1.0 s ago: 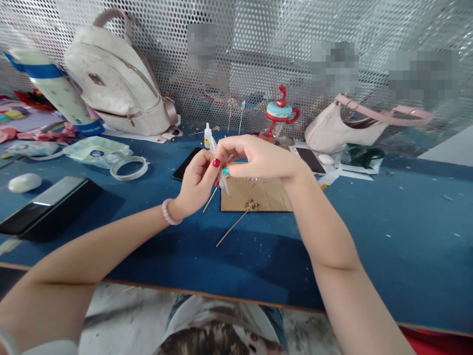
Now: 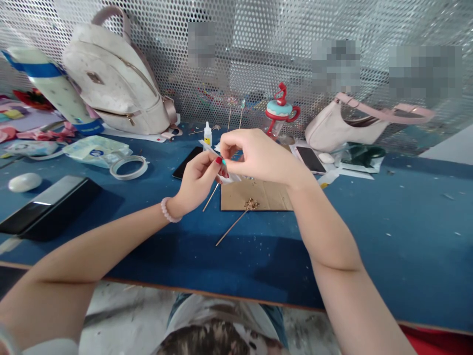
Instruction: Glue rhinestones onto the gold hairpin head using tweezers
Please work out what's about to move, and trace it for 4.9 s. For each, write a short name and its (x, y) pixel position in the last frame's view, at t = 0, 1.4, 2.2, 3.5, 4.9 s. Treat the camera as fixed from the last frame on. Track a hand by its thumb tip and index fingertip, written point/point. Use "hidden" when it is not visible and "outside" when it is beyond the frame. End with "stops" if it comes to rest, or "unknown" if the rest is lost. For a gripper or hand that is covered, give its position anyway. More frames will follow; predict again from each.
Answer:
clear plastic zip bag: (221, 166) (214, 160) (210, 157) (214, 184) (226, 167)
left hand: (225, 158)/(222, 171) (222, 165)/(222, 176) (221, 169)/(221, 181) (227, 187)/(222, 202) (218, 160)/(217, 178)
right hand: (229, 163)/(231, 163) (231, 168)/(230, 175) (232, 161)/(229, 165) (224, 195)/(225, 200) (225, 159)/(222, 166)

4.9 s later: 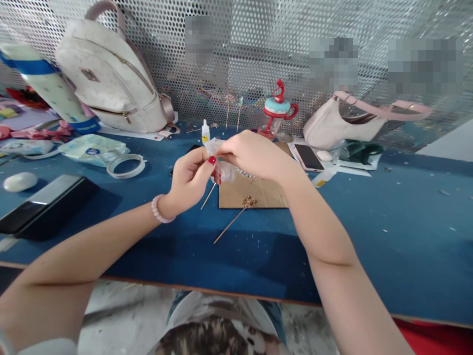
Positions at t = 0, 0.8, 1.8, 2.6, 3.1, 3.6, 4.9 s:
clear plastic zip bag: (223, 165) (235, 171) (223, 156) (231, 176) (233, 183) (228, 173) (228, 174)
left hand: (215, 158)/(214, 176) (229, 164)/(219, 165) (225, 158)/(207, 166) (221, 152)/(216, 159) (221, 159)/(221, 164) (217, 150)/(216, 162) (220, 155)/(218, 165)
right hand: (222, 156)/(219, 164) (239, 152)/(254, 158) (242, 147)/(249, 158) (246, 162)/(249, 173) (226, 162)/(231, 174) (233, 158)/(238, 171) (227, 156)/(232, 169)

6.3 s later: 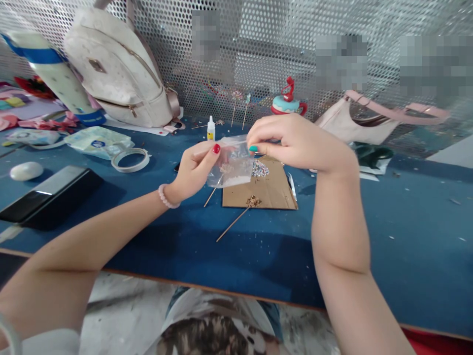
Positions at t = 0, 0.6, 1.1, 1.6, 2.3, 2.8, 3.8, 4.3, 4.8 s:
clear plastic zip bag: (232, 164) (234, 165) (243, 157) (268, 121) (261, 134) (240, 143) (249, 144) stops
left hand: (220, 147)/(229, 162) (221, 148)/(234, 162) (229, 151)/(236, 162) (231, 169)/(240, 167) (238, 197)/(241, 194) (241, 204)/(243, 202) (241, 203)/(244, 206) stops
right hand: (252, 148)/(254, 159) (251, 147)/(253, 160) (258, 133)/(257, 144) (283, 122)/(275, 127) (263, 136)/(265, 134) (250, 151)/(245, 152) (275, 190)/(267, 191) (277, 189)/(270, 192) (294, 187)/(291, 182)

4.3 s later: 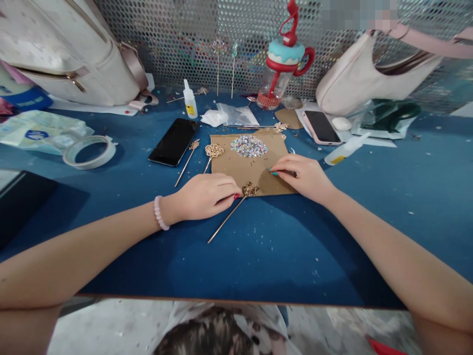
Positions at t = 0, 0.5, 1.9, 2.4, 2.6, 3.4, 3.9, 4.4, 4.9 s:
metal tweezers: (293, 152) (297, 161) (315, 162) (298, 169) stops
left hand: (235, 194)/(239, 196) (236, 197)/(239, 196) (237, 197)/(240, 196) (238, 199)/(240, 199) (236, 201)/(240, 199) stops
right hand: (278, 170)/(269, 174) (297, 165)/(293, 159) (292, 160)/(293, 163) (282, 174)/(284, 169) (283, 174)/(287, 169) (281, 173)/(287, 172) stops

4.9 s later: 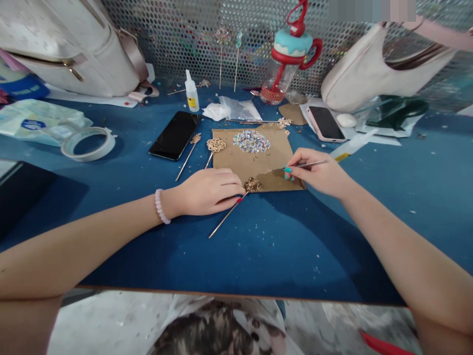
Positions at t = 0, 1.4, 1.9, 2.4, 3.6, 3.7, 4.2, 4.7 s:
metal tweezers: (300, 166) (282, 190) (282, 190) (284, 190) (288, 185) (289, 179) (301, 156) (300, 157)
left hand: (240, 198)/(243, 195) (242, 202)/(244, 198) (242, 202)/(244, 198) (242, 202)/(244, 198) (241, 202)/(245, 198) (242, 202)/(245, 199) (236, 185)/(244, 187) (229, 160)/(233, 162)
right hand: (282, 171)/(289, 171) (265, 193)/(269, 195) (265, 193)/(269, 195) (266, 193)/(270, 194) (267, 190)/(272, 189) (270, 182)/(278, 180) (297, 148)/(287, 156) (301, 148)/(285, 148)

